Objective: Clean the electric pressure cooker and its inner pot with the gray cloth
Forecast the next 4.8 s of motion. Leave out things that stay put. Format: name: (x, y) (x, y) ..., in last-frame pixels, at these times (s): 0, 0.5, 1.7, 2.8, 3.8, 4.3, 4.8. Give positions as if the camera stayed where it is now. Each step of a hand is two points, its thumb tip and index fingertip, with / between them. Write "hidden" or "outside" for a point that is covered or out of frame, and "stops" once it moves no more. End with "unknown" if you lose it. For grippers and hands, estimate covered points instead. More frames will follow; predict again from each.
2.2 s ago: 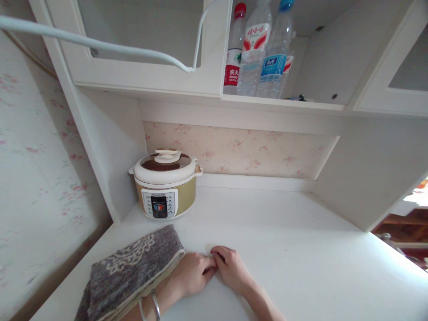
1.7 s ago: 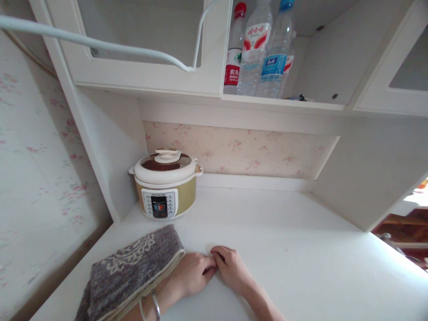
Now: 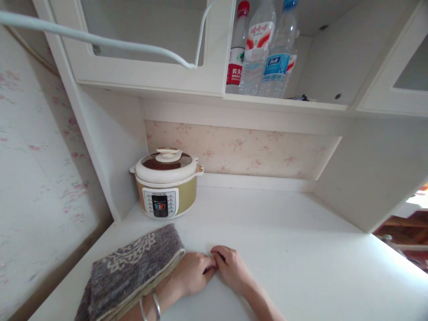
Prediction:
gold and white electric pressure cooker: (167, 192) (167, 192) (167, 192) (182, 197) (225, 205) (229, 197) (228, 197)
white and brown cooker lid: (166, 164) (166, 164) (166, 164) (183, 168) (228, 175) (231, 169) (230, 171)
left hand: (214, 269)/(214, 273) (214, 268)/(214, 274) (206, 241)/(207, 242) (200, 235)/(201, 234) (210, 216)/(213, 223) (216, 206)/(218, 214) (218, 206)/(218, 216)
right hand: (217, 252)/(210, 257) (217, 253)/(210, 256) (201, 180)/(198, 186) (215, 174)/(215, 177) (262, 182)/(260, 189) (258, 165)/(260, 165) (220, 153)/(228, 151)

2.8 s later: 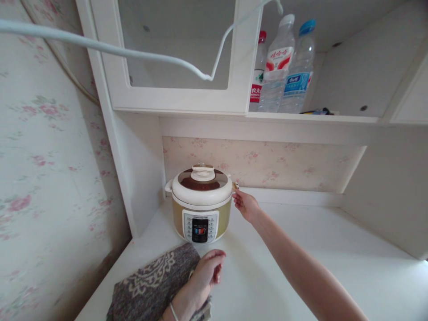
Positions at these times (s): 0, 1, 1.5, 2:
gold and white electric pressure cooker: (201, 214) (247, 223) (251, 214) (248, 213)
white and brown cooker lid: (202, 184) (250, 190) (252, 184) (250, 186)
left hand: (225, 258)/(225, 257) (234, 236)/(236, 244) (238, 225)/(240, 233) (241, 224)/(240, 235)
right hand: (235, 189)/(235, 193) (288, 199)/(285, 206) (282, 180)/(282, 179) (239, 167)/(246, 165)

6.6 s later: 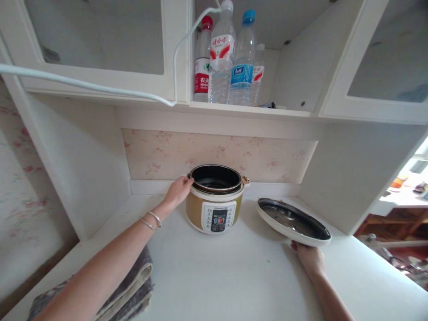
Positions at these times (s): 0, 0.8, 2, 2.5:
white and brown cooker lid: (294, 222) (292, 222) (279, 224) (279, 224)
gold inner pot with black lining: (215, 178) (218, 176) (153, 177) (126, 213)
gray patterned cloth: (127, 287) (127, 287) (127, 287) (107, 299)
left hand: (192, 180)/(189, 187) (197, 173)/(193, 170) (109, 173)/(94, 179) (88, 215)/(74, 220)
right hand: (296, 242)/(293, 246) (295, 242)/(292, 247) outside (119, 319)/(106, 303)

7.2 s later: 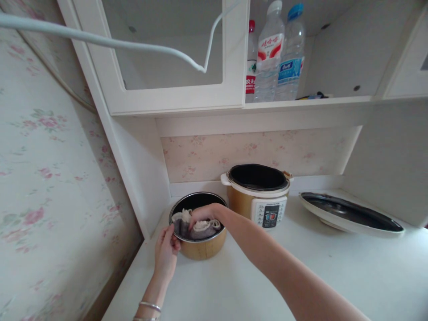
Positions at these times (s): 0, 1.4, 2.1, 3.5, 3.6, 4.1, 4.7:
gold inner pot with black lining: (199, 226) (201, 221) (206, 219) stops
gray patterned cloth: (199, 226) (234, 225) stops
left hand: (175, 227)/(173, 232) (190, 229)/(189, 236) (186, 233)/(188, 224) (196, 231)/(197, 220) (192, 228)/(194, 221) (198, 232)/(201, 224) (196, 235)/(199, 224)
right hand: (188, 222)/(187, 218) (231, 239)/(227, 229) (238, 238)/(233, 228) (235, 241)/(230, 238) stops

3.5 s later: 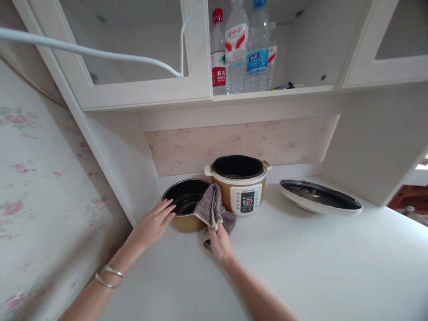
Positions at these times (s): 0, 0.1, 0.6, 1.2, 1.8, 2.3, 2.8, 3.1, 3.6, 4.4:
gray patterned cloth: (213, 211) (213, 212) (214, 212) (213, 213) (215, 212) (214, 211) (213, 211) (213, 212) (211, 213) (175, 230)
left hand: (174, 218)/(177, 208) (171, 216)/(175, 210) (175, 219)/(180, 212) (173, 221)/(178, 212) (179, 218)/(183, 211) (177, 213)/(177, 212) (169, 208)/(173, 205) (180, 215)/(180, 215) (171, 212)/(174, 209) (165, 207)/(169, 205)
right hand: (211, 226)/(208, 223) (211, 226)/(208, 225) (212, 224)/(209, 220) (212, 225)/(209, 223) (212, 224)/(209, 222) (211, 226)/(208, 227) (210, 226)/(208, 224) (210, 227)/(207, 224) (208, 231)/(208, 215) (171, 248)/(169, 226)

